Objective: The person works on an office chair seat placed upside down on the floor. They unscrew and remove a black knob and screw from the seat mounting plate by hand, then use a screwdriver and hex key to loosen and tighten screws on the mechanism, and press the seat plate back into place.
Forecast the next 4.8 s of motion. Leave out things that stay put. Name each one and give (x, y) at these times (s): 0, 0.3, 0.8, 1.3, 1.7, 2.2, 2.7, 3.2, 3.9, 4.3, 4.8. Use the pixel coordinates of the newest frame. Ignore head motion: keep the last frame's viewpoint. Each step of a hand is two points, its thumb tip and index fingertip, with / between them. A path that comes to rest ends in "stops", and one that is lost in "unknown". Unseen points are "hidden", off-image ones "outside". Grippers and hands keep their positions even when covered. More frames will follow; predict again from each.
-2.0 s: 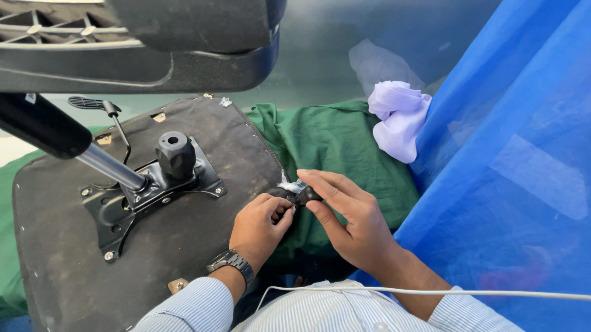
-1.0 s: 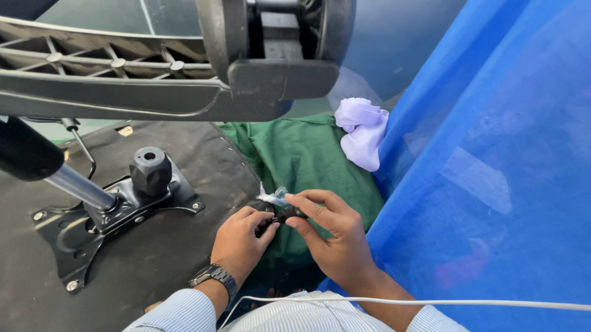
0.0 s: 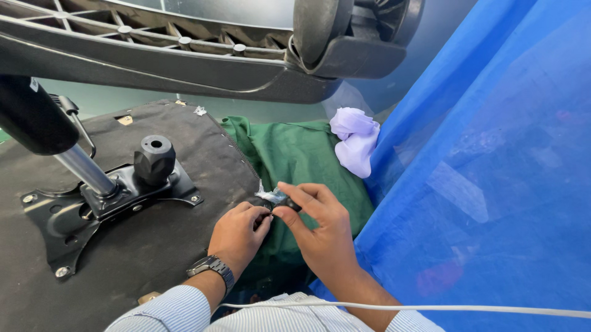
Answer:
right hand: (278, 212)/(281, 184) (293, 198)/(295, 174) (301, 197)/(304, 175) (304, 196)/(304, 170) (297, 206)/(302, 180) (303, 205)/(302, 179) (299, 207)/(298, 181) (304, 209)/(304, 185) (300, 219)/(298, 195) (294, 226)/(288, 196) (295, 218)/(292, 191)

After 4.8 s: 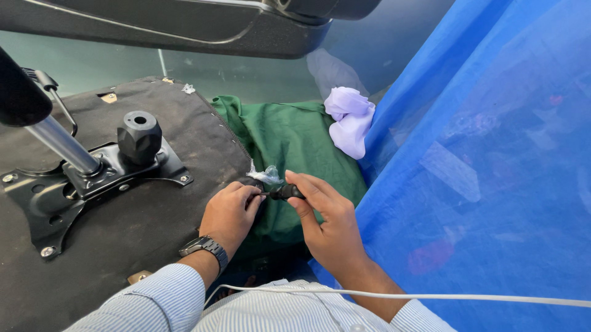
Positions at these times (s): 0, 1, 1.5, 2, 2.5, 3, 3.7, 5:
black-handled screwdriver: (283, 193) (284, 185) (294, 188) (292, 188) (290, 186) (287, 188) (280, 183) (278, 180)
right hand: (290, 198)/(288, 171) (292, 190)/(291, 166) (310, 187)/(310, 165) (307, 188)/(305, 167) (304, 186)/(303, 166) (296, 190)/(298, 168) (286, 187)/(281, 158) (282, 181)/(278, 156)

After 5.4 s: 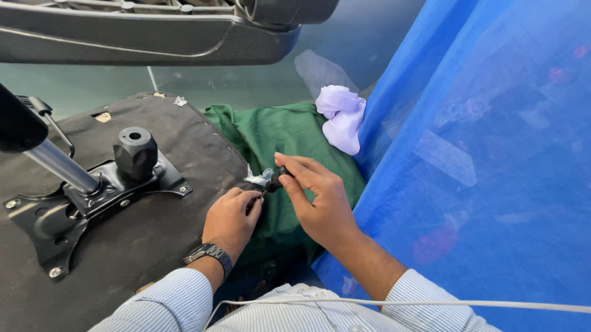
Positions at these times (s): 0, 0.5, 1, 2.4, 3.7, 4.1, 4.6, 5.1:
black-handled screwdriver: (274, 182) (279, 180) (285, 183) (287, 185) (264, 179) (261, 175) (264, 177) (264, 180)
right hand: (281, 178)/(276, 155) (283, 175)/(281, 156) (294, 178)/(293, 158) (303, 182)/(296, 166) (278, 177)/(256, 157) (260, 174)/(249, 147) (266, 173)/(257, 144) (264, 172)/(256, 151)

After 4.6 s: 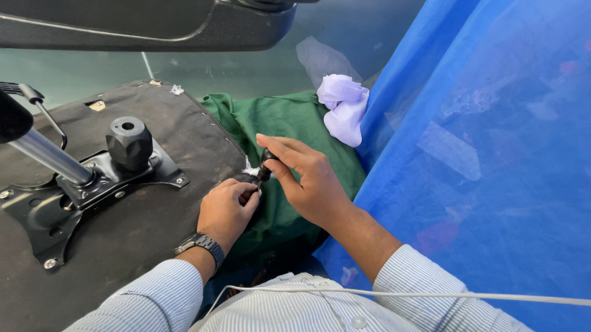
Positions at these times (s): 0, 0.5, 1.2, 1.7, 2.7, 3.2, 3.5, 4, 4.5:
black-handled screwdriver: (265, 169) (265, 171) (265, 168) (270, 168) (274, 164) (270, 168) (248, 178) (226, 186) (207, 170)
left hand: (259, 194)/(256, 187) (258, 192)/(258, 185) (259, 194)/(258, 187) (259, 195)/(257, 188) (259, 193)/(258, 187) (238, 189)/(242, 180) (204, 197)/(197, 183) (190, 206)/(184, 192) (199, 204)/(189, 190)
right hand: (267, 164)/(258, 135) (264, 164)/(257, 142) (261, 162)/(262, 143) (270, 157)/(270, 139) (267, 161)/(273, 136) (269, 162)/(276, 135) (242, 178)/(251, 154) (225, 181)/(215, 156) (219, 165)/(208, 144)

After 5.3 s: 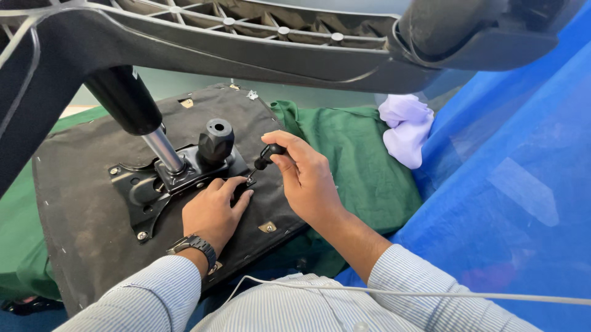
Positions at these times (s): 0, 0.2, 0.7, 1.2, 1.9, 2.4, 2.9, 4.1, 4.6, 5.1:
black-handled screwdriver: (263, 160) (264, 160) (256, 161) (265, 156) (262, 158) (258, 159) (259, 160) (276, 155) (344, 231) (329, 247)
left hand: (250, 194)/(243, 181) (250, 194)/(243, 181) (246, 191)/(244, 182) (245, 191)/(244, 180) (245, 192)/(245, 181) (245, 192)/(240, 180) (245, 192)/(241, 181) (237, 186)/(227, 169) (203, 129)/(167, 125) (160, 123)/(174, 145)
right hand: (276, 156)/(267, 137) (276, 156)/(265, 137) (256, 159)/(249, 136) (265, 151)/(263, 121) (260, 154)/(261, 131) (263, 156)/(250, 133) (256, 153)/(255, 128) (285, 145)/(283, 125) (326, 182)/(331, 189) (299, 200)/(313, 206)

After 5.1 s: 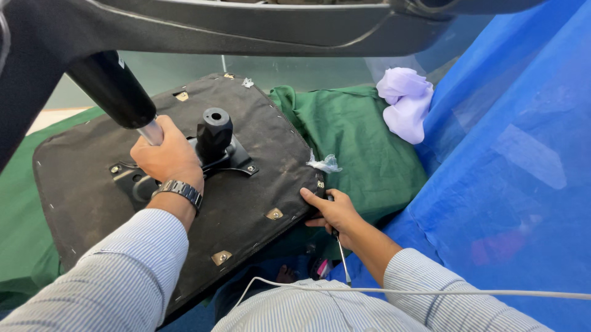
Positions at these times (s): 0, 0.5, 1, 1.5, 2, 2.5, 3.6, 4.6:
black-handled screwdriver: (336, 235) (338, 239) (337, 243) (336, 244) (342, 247) (316, 219) (314, 192) (292, 201)
black office chair: (182, 166) (175, 166) (172, 161) (179, 158) (182, 158) (196, 159) (201, 159) (201, 159)
left hand: (160, 116)/(175, 137) (171, 113)/(180, 133) (175, 108)/(184, 126) (177, 111)/(184, 124) (184, 113)/(190, 130) (209, 145)/(190, 129) (286, 215)/(287, 212) (282, 218)/(285, 211)
right hand: (304, 189)/(318, 195) (302, 193)/(316, 201) (301, 203)/(323, 185) (301, 204)/(325, 187) (304, 205)/(329, 197) (311, 200)/(318, 169) (308, 183)/(319, 166) (288, 203)/(284, 176)

